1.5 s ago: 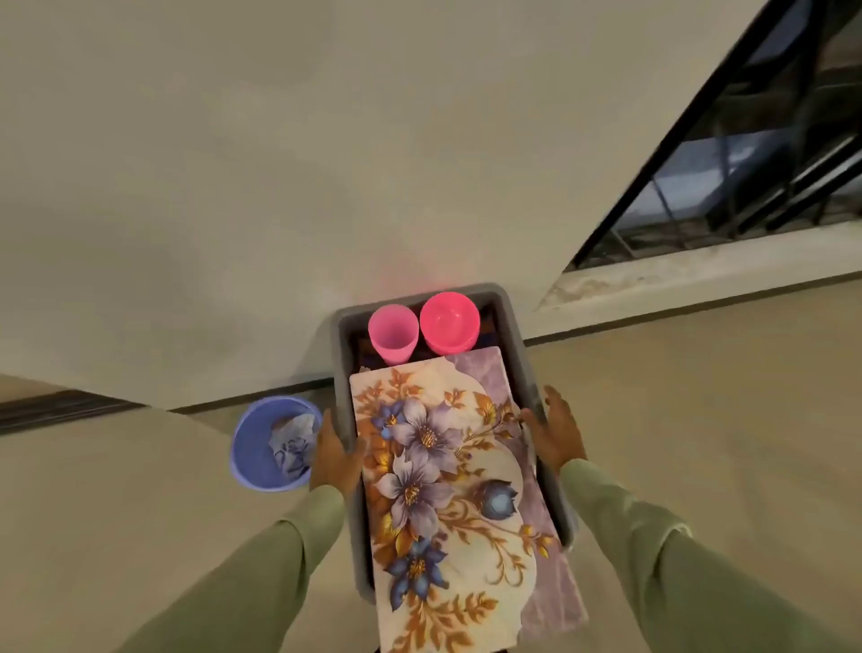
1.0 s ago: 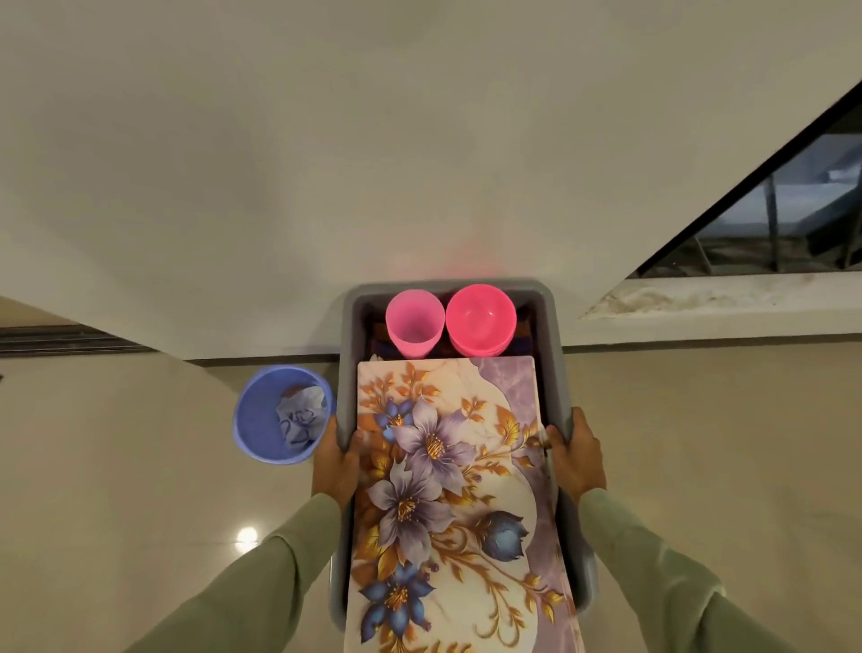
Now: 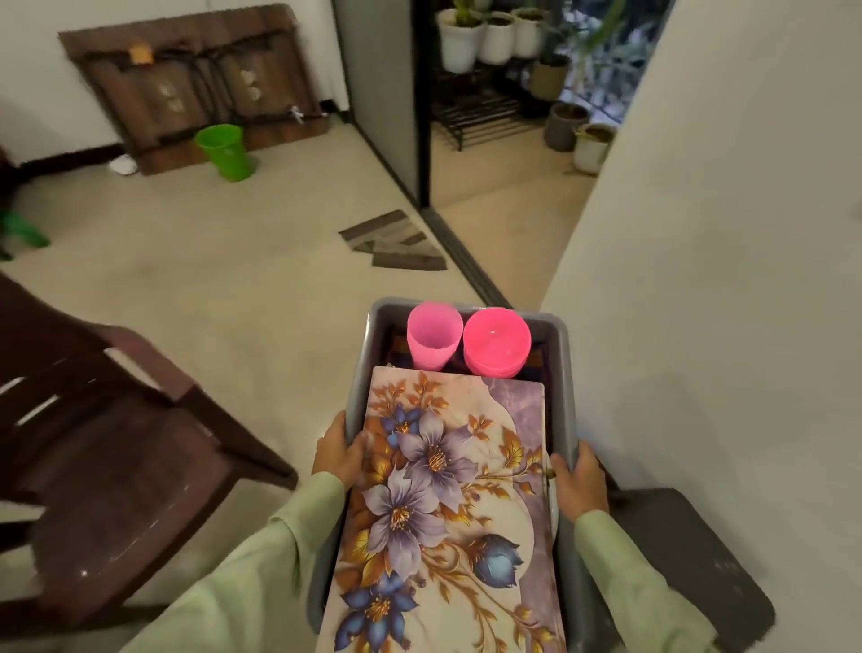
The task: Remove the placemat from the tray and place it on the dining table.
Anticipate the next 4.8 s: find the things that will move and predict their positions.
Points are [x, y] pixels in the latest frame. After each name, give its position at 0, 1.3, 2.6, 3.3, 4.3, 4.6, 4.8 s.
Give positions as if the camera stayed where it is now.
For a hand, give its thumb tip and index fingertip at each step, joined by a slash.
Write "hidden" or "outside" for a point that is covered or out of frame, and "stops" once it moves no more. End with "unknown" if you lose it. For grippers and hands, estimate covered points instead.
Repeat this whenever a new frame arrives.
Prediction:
grey plastic tray with dishes: [453, 469] [33, 489] [95, 483] [55, 477] stops
floral placemat: [447, 518] [447, 518] [447, 518] [101, 509] [113, 510] [100, 489] [66, 485]
left hand: [363, 437]/[359, 427] outside [39, 541]/[34, 545] [44, 546]/[39, 537] [49, 545]/[54, 549] [32, 539]/[27, 562] [4, 554]/outside
right hand: [555, 458]/[578, 444] [133, 401]/[151, 383] [160, 427]/[173, 416] [153, 471]/[153, 454] [157, 462]/[150, 457] [138, 445]/[135, 434] [111, 431]/[97, 423]

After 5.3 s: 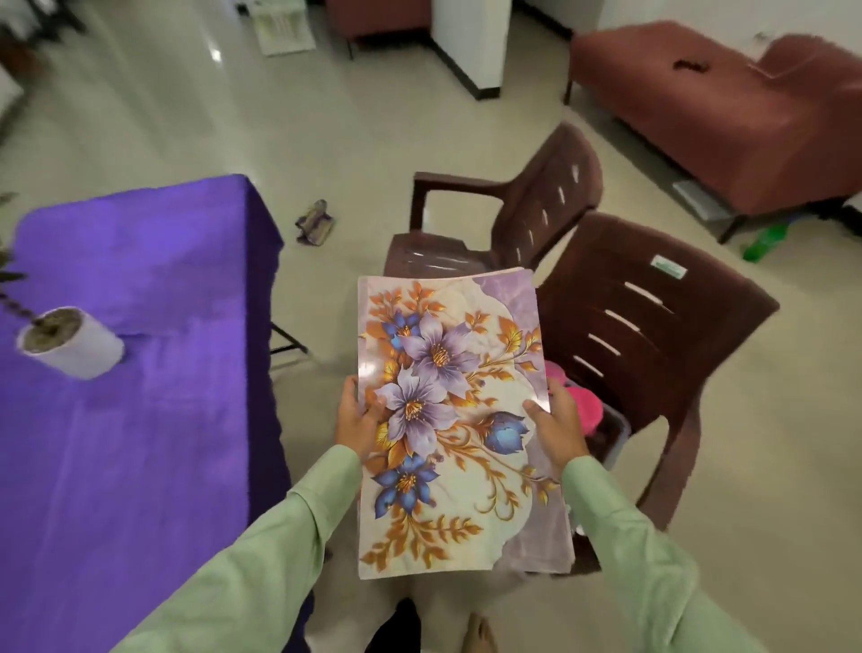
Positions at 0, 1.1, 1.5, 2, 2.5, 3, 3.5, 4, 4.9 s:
floral placemat: [458, 420] [180, 482] [161, 515] [167, 529] [203, 543] [220, 556] [220, 562] [204, 567] [154, 477]
left hand: [393, 398]/[379, 387] outside [6, 595]/outside [60, 601]/[49, 620] [154, 539]/[155, 561] [216, 522]/[224, 529] [215, 514]/[229, 517] [194, 530]/[217, 524] [174, 415]/[163, 429]
right hand: [524, 401]/[533, 375] [102, 405]/[87, 391] [58, 416]/[41, 413] [47, 436]/[31, 436] [68, 444]/[46, 456] [70, 492]/[40, 520] [53, 522]/[33, 553] [33, 510]/[20, 534] [11, 360]/outside

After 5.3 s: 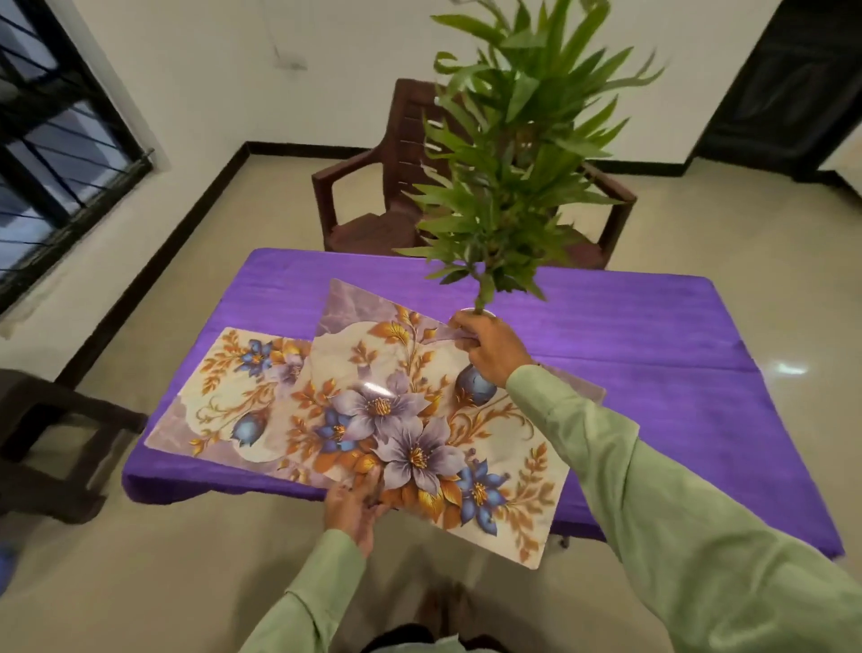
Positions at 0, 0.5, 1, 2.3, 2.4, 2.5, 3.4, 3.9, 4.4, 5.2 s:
floral placemat: [438, 415] [549, 446] [621, 440] [611, 449] [612, 449] [611, 446] [616, 445] [597, 430] stops
floral placemat: [263, 407] [263, 407] [263, 407] [263, 407] [263, 407] [263, 407] [263, 407] [263, 407] [299, 423] [307, 425]
left hand: [384, 471]/[377, 456] [497, 491]/[488, 472] [586, 496]/[592, 513] [561, 483]/[554, 436] [559, 481]/[553, 436] [560, 480]/[553, 434] [544, 459]/[541, 417] [367, 426]/[355, 400] [283, 431]/[267, 408] [263, 419]/[248, 405]
right hand: [478, 347]/[449, 333] [600, 372]/[581, 362] [654, 378]/[642, 367] [633, 487]/[655, 448] [631, 484]/[654, 446] [631, 482]/[654, 443] [625, 473]/[646, 439] [423, 413]/[425, 392] [335, 378]/[344, 356] [332, 349]/[330, 339]

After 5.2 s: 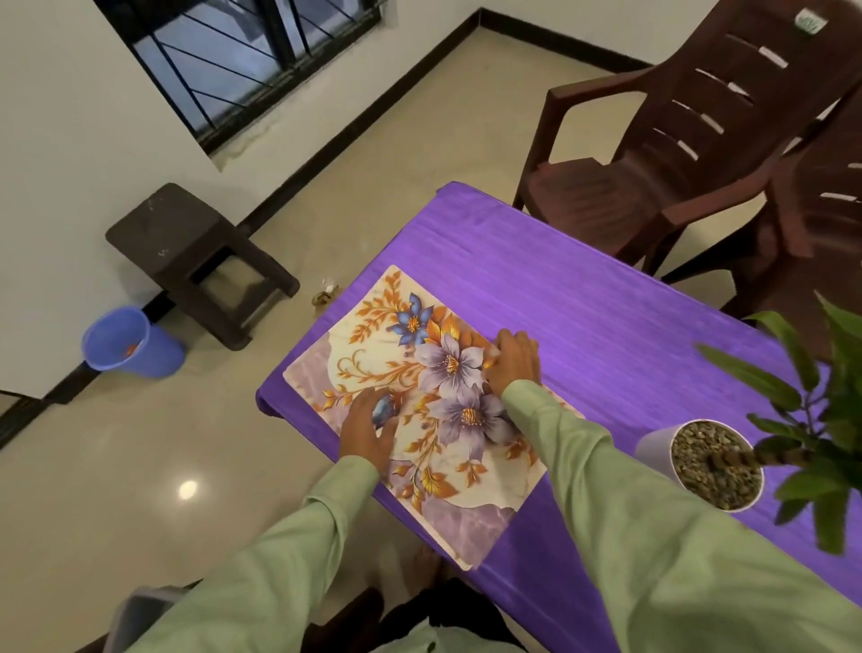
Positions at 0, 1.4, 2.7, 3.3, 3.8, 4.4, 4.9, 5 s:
floral placemat: [428, 407] [292, 241] [380, 77] [550, 86] [654, 162] [615, 253] [680, 289] [711, 290]
left hand: [393, 421]/[384, 394] [205, 216]/[208, 206] [340, 27]/[349, 19] [553, 23]/[569, 13] [711, 98]/[731, 96] [696, 225]/[711, 236] [778, 265]/[795, 280] [815, 269]/[835, 283]
right hand: [496, 365]/[499, 350] [331, 238]/[335, 231] [397, 93]/[402, 82] [556, 123]/[568, 116] [620, 197]/[628, 202] [549, 254]/[553, 256] [618, 280]/[625, 290] [654, 286]/[658, 300]

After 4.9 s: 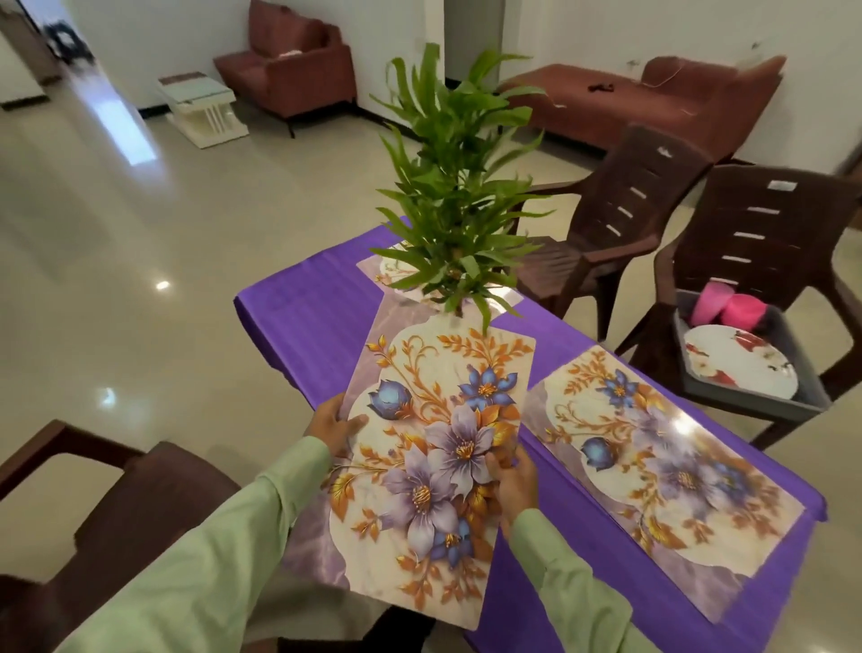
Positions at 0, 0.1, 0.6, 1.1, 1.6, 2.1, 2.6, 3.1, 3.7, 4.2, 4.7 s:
floral placemat: [420, 451] [398, 446] [320, 375] [338, 324] [372, 314] [367, 346] [361, 350] [357, 354] [351, 351] [351, 348] [365, 335]
left hand: [364, 420]/[363, 404] [340, 410]/[339, 394] [260, 321]/[264, 314] [284, 265]/[286, 256] [331, 243]/[336, 238] [329, 275]/[343, 258] [294, 324]/[324, 303] [282, 314]/[309, 299] [280, 311]/[307, 298] [281, 304]/[307, 294] [316, 321]/[339, 319]
right hand: [485, 457]/[487, 443] [458, 442]/[460, 430] [340, 347]/[348, 344] [352, 312]/[355, 301] [364, 301]/[366, 293] [327, 326]/[333, 323] [312, 337]/[311, 344] [309, 342]/[337, 332] [303, 339]/[332, 331] [303, 339]/[332, 331] [338, 351]/[361, 350]

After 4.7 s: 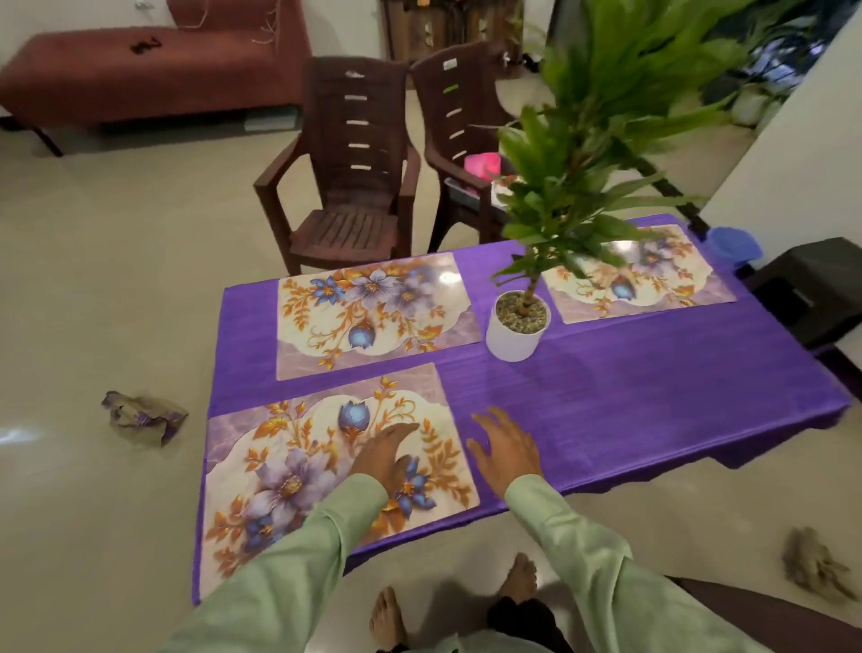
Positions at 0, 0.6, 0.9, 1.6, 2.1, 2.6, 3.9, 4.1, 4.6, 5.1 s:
left hand: [400, 456]/[413, 424] [639, 353]/[648, 327] [717, 325]/[728, 302] outside outside [850, 188]/[845, 172] [588, 147]/[574, 136] [586, 167]/[571, 164] [667, 216]/[658, 217] [667, 236]/[668, 248]
right hand: [472, 440]/[476, 414] [716, 366]/[720, 352] [818, 353]/[827, 341] outside outside outside [587, 115]/[575, 113] [566, 138]/[553, 138] [601, 195]/[583, 203] [584, 242]/[553, 253]

